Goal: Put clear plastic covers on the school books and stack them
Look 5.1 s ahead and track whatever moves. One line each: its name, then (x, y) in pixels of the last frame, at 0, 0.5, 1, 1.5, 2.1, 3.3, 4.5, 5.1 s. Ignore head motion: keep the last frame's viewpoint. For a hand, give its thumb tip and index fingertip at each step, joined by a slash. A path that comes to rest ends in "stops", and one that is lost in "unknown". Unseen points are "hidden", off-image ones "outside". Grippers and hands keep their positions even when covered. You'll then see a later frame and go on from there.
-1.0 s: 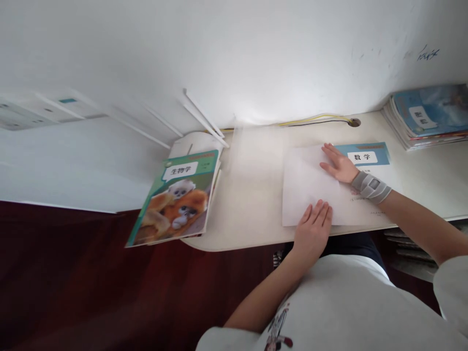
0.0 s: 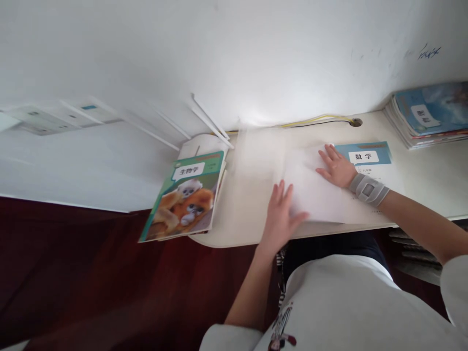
blue math textbook: (341, 184) (342, 184) (351, 182) (373, 180) (367, 184) (344, 197) (346, 193) (342, 194)
clear plastic book cover: (337, 184) (338, 184) (347, 181) (379, 175) (367, 184) (344, 195) (346, 189) (342, 190)
left hand: (303, 211)/(293, 188) (267, 171)/(295, 181) unknown
right hand: (317, 170)/(320, 152) (326, 158)/(329, 144) (334, 152)/(332, 143) (418, 190)/(396, 161) (392, 208)/(400, 189) (371, 167)/(372, 169) (375, 152)/(372, 155) (366, 153)/(370, 151)

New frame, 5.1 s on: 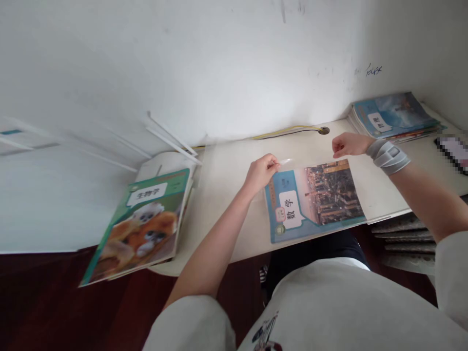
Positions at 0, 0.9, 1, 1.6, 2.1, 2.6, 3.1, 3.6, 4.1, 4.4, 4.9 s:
blue math textbook: (314, 201) (312, 195) (313, 195) (314, 192) (313, 192) (311, 191) (312, 191) (314, 193) (312, 193) (313, 193) (332, 210)
clear plastic book cover: (314, 197) (312, 194) (313, 194) (314, 192) (313, 192) (311, 191) (312, 191) (314, 193) (312, 193) (313, 193) (332, 210)
left hand: (278, 166)/(278, 166) (312, 212)/(307, 189) (306, 200)/(298, 178) (282, 183)/(267, 175) (275, 172)/(270, 159) (271, 175)/(267, 177) (275, 169)/(268, 174) (298, 171)/(301, 164) (302, 175)/(302, 166) (288, 177)/(286, 168) (309, 189)/(308, 178)
right hand: (332, 160)/(337, 157) (306, 218)/(302, 191) (311, 204)/(306, 182) (329, 170)/(330, 158) (322, 164)/(319, 160) (335, 160)/(331, 163) (332, 154)/(339, 161) (315, 168)/(310, 165) (313, 170)/(310, 164) (338, 166)/(337, 157) (385, 232)/(371, 234)

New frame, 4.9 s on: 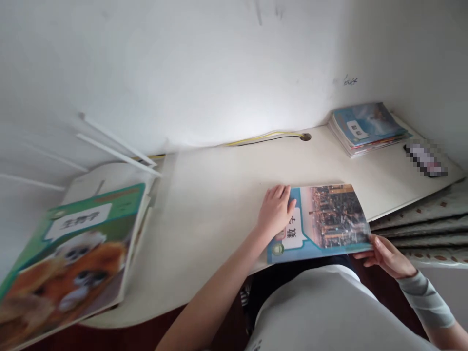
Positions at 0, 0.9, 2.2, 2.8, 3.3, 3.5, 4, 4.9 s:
blue math textbook: (319, 220) (371, 155) (368, 124) stops
clear plastic book cover: (319, 220) (371, 155) (368, 124) stops
clear plastic book cover: hidden hidden hidden (216, 199) (215, 194) (208, 195) (244, 161) (279, 200)
left hand: (294, 200)/(292, 187) (334, 173)/(331, 168) (290, 165)/(290, 156) (223, 198)/(218, 192) (234, 198)/(233, 190) (222, 198)/(230, 201) (230, 236)/(250, 232) (217, 232)/(213, 222)
right hand: (370, 238)/(357, 240) (402, 163)/(396, 159) (347, 159)/(342, 152) (294, 196)/(290, 186) (295, 194)/(290, 185) (296, 194)/(290, 184) (303, 211)/(292, 194) (329, 213)/(326, 190)

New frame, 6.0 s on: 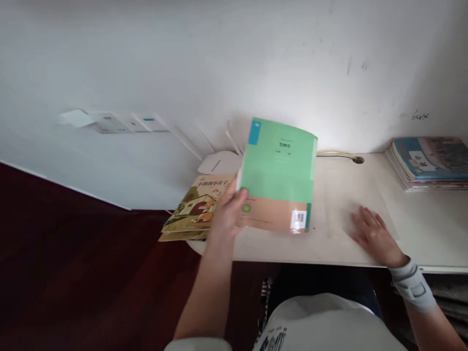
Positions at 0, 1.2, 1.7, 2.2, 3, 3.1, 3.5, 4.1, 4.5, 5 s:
green biology textbook with monkeys: (278, 176) (299, 201) (299, 199) (302, 199) (307, 202) (307, 201) (311, 202) (314, 202) stops
clear plastic book cover: (333, 203) (335, 202) (335, 202) (335, 202) (348, 204) (350, 203) (344, 203) stops
left hand: (248, 191)/(246, 174) (278, 209)/(273, 205) (277, 208)/(275, 198) (286, 208)/(276, 193) (328, 221)/(334, 196) (329, 215)/(344, 198) (338, 222)/(348, 218) (354, 228)/(361, 222) (355, 228)/(362, 223) (362, 227)/(367, 220)
right hand: (354, 231)/(353, 215) (354, 233)/(353, 216) (354, 233)/(354, 217) (355, 232)/(353, 216) (335, 218)/(333, 221) (348, 217)/(344, 215) (364, 223)/(368, 210) (378, 225)/(374, 207) (380, 222)/(373, 211) (376, 220)/(373, 207)

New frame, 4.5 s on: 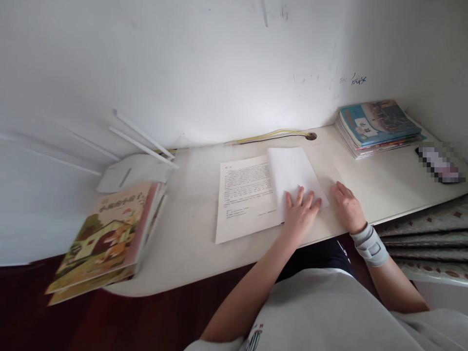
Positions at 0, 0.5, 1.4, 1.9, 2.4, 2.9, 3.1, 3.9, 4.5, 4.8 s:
green biology textbook with monkeys: (268, 195) (270, 195) (267, 195) (270, 196) (272, 200) (273, 199) (277, 199) (276, 196) (282, 192) (285, 190)
clear plastic book cover: (306, 189) (304, 189) (304, 187) (305, 188) (304, 191) (306, 189) (307, 190) (302, 189) (291, 190) (291, 189)
left hand: (313, 210)/(321, 203) (319, 207)/(324, 199) (319, 204)/(325, 197) (322, 202)/(327, 196) (321, 214)/(329, 208) (313, 209)/(320, 198) (321, 206)/(327, 197) (292, 222)/(284, 198) (216, 208)/(220, 199) (257, 215)/(255, 199)
right hand: (336, 197)/(329, 188) (332, 196)/(329, 184) (335, 194)/(337, 183) (342, 193)/(340, 183) (341, 194)/(337, 184) (341, 194)/(337, 185) (340, 194)/(337, 185) (320, 214)/(310, 205) stops

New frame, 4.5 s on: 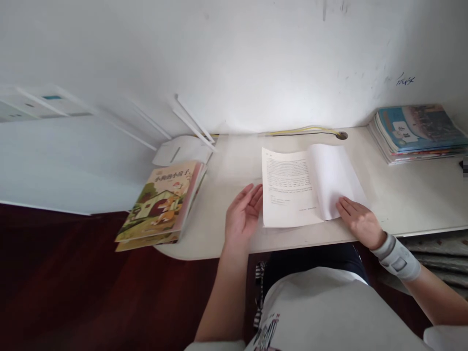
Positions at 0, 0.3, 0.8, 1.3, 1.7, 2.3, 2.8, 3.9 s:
green biology textbook with monkeys: (310, 186) (314, 185) (320, 187) (328, 188) (331, 189) (328, 191) (331, 191) (337, 188)
clear plastic book cover: (318, 186) (319, 185) (320, 189) (325, 189) (328, 190) (325, 191) (327, 191) (339, 189)
left hand: (253, 192)/(255, 184) (286, 204)/(285, 189) (281, 210)/(279, 191) (278, 209)/(274, 190) (275, 208)/(275, 191) (277, 209)/(278, 191) (280, 204)/(279, 192) (291, 179)/(288, 173)
right hand: (346, 213)/(337, 205) (345, 213)/(336, 205) (357, 217)/(350, 207) (366, 213)/(359, 207) (372, 212)/(364, 209) (336, 190)/(332, 181) (334, 181)/(329, 172) (394, 166)/(391, 160)

